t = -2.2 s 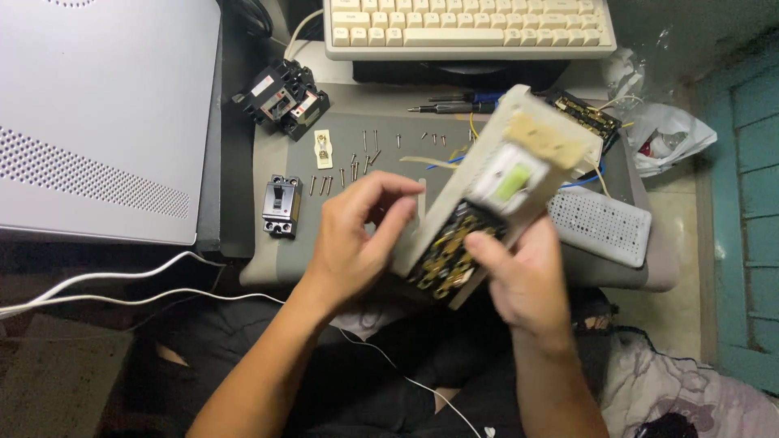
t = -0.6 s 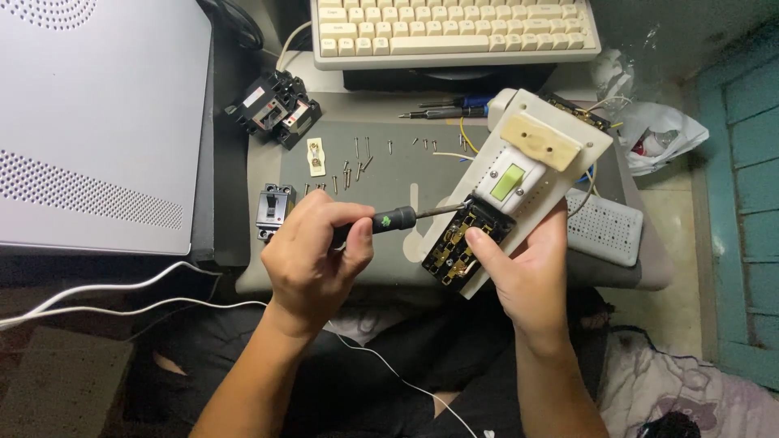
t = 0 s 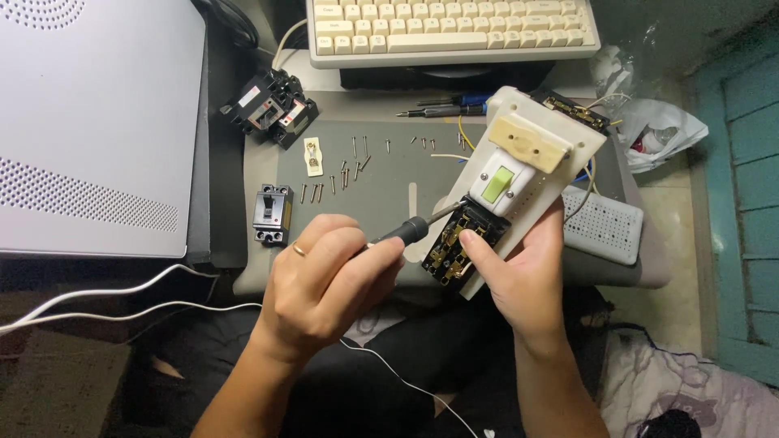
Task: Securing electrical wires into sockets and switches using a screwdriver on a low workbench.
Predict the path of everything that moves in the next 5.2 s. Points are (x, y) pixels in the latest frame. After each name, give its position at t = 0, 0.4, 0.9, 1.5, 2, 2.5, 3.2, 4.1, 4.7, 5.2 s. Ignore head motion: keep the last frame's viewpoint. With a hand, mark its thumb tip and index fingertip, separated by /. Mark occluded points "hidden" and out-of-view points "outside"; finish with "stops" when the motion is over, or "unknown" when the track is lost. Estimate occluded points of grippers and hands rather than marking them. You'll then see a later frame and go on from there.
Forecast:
left hand: (394, 248)/(399, 240) (395, 247)/(388, 229) (388, 250)/(392, 226) (391, 240)/(377, 202) (382, 235)/(379, 203) (389, 241)/(390, 207) (379, 231)/(367, 189) (395, 245)/(379, 192) (386, 237)/(383, 198) (396, 243)/(394, 210)
right hand: (461, 242)/(529, 172) (470, 241)/(517, 174) (466, 244)/(512, 179) (467, 242)/(515, 179) (468, 241)/(525, 174) (466, 239)/(524, 180) (466, 241)/(521, 182) stops

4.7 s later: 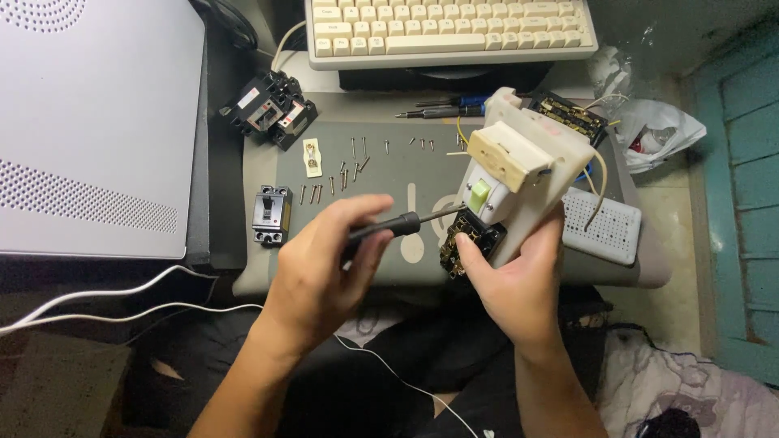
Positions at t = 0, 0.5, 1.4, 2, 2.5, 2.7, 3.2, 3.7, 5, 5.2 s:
white switchboard panel with green switch: (503, 195) (502, 195) (505, 194) (505, 195) (506, 193) (508, 192) (530, 191) (612, 186) (602, 170) (595, 170)
black-handled screwdriver: (400, 224) (403, 224) (408, 226) (405, 224) (408, 225) (408, 222) (402, 224) (310, 184) (403, 200) (406, 236)
left hand: (386, 239)/(382, 199) (395, 244)/(393, 212) (396, 252)/(406, 225) (390, 236)/(380, 193) (401, 247)/(407, 211) (399, 241)/(392, 196) (396, 239)/(389, 214) (333, 182)/(314, 147) (424, 198)/(438, 186) (450, 228)/(456, 211)
right hand: (467, 242)/(526, 184) (466, 244)/(523, 188) (470, 242)/(530, 183) (468, 242)/(526, 185) (469, 241)/(531, 184) (472, 243)/(533, 182) (490, 242)/(547, 176) (596, 218)/(627, 153) (559, 208)/(624, 154) (563, 209)/(603, 159)

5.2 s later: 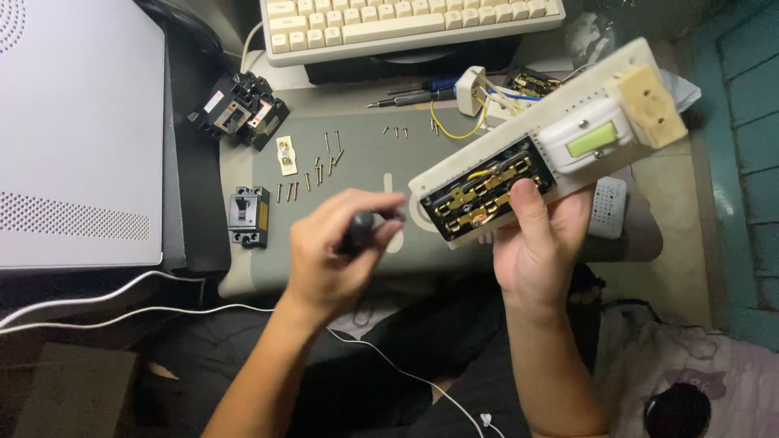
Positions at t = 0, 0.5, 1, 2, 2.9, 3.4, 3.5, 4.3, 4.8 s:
white switchboard panel with green switch: (548, 148) (530, 164) (529, 169) (534, 165) (522, 167) (531, 164) stops
black-handled screwdriver: (359, 231) (376, 257) (401, 269) (327, 272) (370, 256) (373, 245) stops
left hand: (405, 220)/(406, 202) (414, 233)/(416, 235) (415, 240)/(422, 240) (333, 285)/(279, 263) (386, 282)/(357, 273) (372, 262)/(380, 237) (368, 265)/(381, 235) (374, 263)/(361, 210) (367, 263)/(372, 219)
right hand: (518, 191)/(557, 136) (507, 192)/(553, 154) (491, 202)/(559, 163) (491, 198)/(566, 158) (476, 202)/(549, 161) (482, 201)/(560, 159) (481, 202)/(559, 157) (477, 202)/(555, 160) (477, 205)/(563, 163)

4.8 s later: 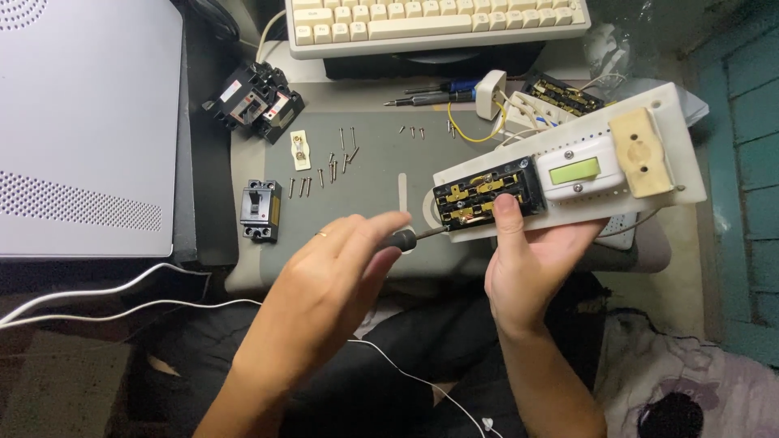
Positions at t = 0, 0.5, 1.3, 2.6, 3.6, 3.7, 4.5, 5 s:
white switchboard panel with green switch: (559, 169) (560, 170) (561, 169) (554, 170) (571, 169) (579, 172) (565, 175) (563, 171)
black-handled screwdriver: (397, 241) (399, 242) (401, 243) (400, 242) (415, 246) (407, 242) stops
left hand: (394, 262)/(403, 218) (394, 261)/(390, 244) (398, 254)/(399, 221) (405, 265)/(407, 219) (413, 266)/(424, 246) (402, 247)/(394, 218) (403, 259)/(407, 242) (409, 255)/(411, 242)
right hand: (500, 208)/(594, 169) (503, 210)/(598, 179) (500, 211)/(591, 176) (497, 213)/(588, 176) (511, 211)/(609, 179) (518, 209)/(618, 182) (502, 216)/(599, 184) (503, 217)/(600, 180)

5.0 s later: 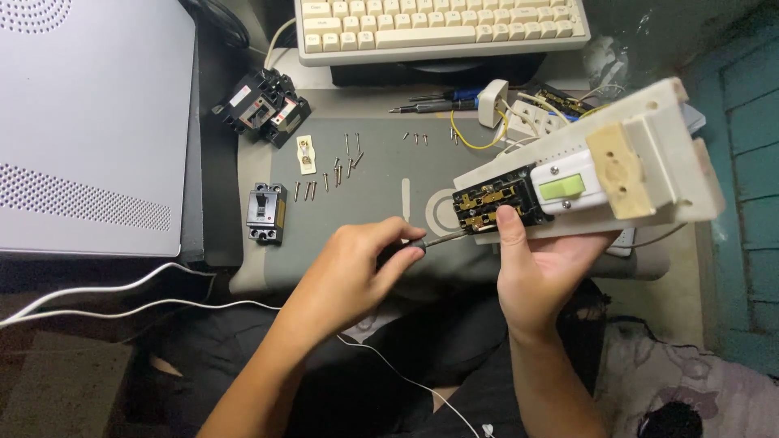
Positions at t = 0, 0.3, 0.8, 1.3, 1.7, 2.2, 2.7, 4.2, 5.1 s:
white switchboard panel with green switch: (566, 176) (563, 172) (552, 173) (698, 177) (728, 181) (600, 184) (578, 161) (756, 219) outside
black-handled screwdriver: (410, 247) (424, 247) (424, 248) (411, 222) (419, 221) (414, 217) (396, 209) (415, 219) (428, 215)
left hand: (414, 256)/(417, 244) (420, 264)/(432, 241) (414, 268)/(435, 242) (397, 238)/(411, 209) (413, 244)/(420, 212) (413, 243)/(417, 201) (401, 240)/(402, 195) (401, 241)/(419, 201) (422, 246)/(431, 195)
right hand: (507, 220)/(602, 185) (507, 217)/(600, 176) (500, 220)/(591, 176) (721, 207)/(709, 162) (764, 218)/(741, 161) (614, 191)/(619, 146) (602, 192)/(599, 164) outside/(770, 157) outside

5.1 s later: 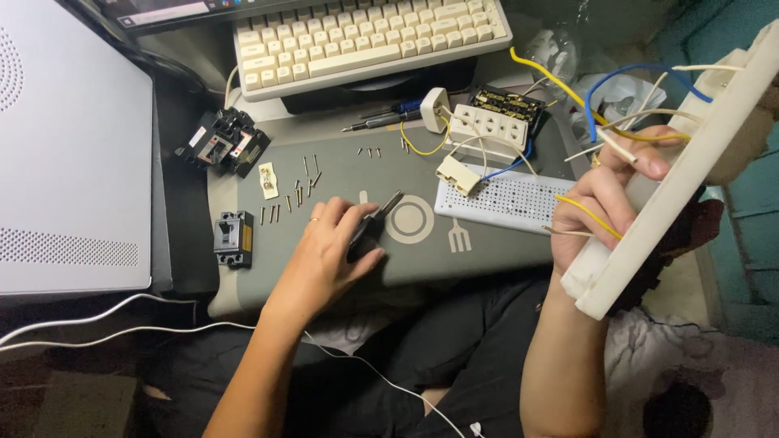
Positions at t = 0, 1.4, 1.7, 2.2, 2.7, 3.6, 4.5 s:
white switchboard panel with green switch: (676, 183) (593, 148) (592, 151) (456, 172) (434, 186) (450, 195) (513, 163)
white three-outlet socket cover: (489, 128) (504, 70) (420, 69) (365, 222) (362, 220) (388, 230) (453, 198)
left hand: (376, 255)/(376, 206) (492, 107)/(487, 63) (418, 91)/(408, 54) (372, 252)/(355, 217) (369, 242)/(357, 211) (387, 257)/(349, 217) (283, 183)/(274, 188)
right hand: (679, 201)/(677, 130) (626, 185)/(609, 132) (634, 193)/(602, 152) (448, 211)/(499, 149) (417, 247)/(481, 167) (422, 247)/(482, 184) (483, 206)/(555, 144)

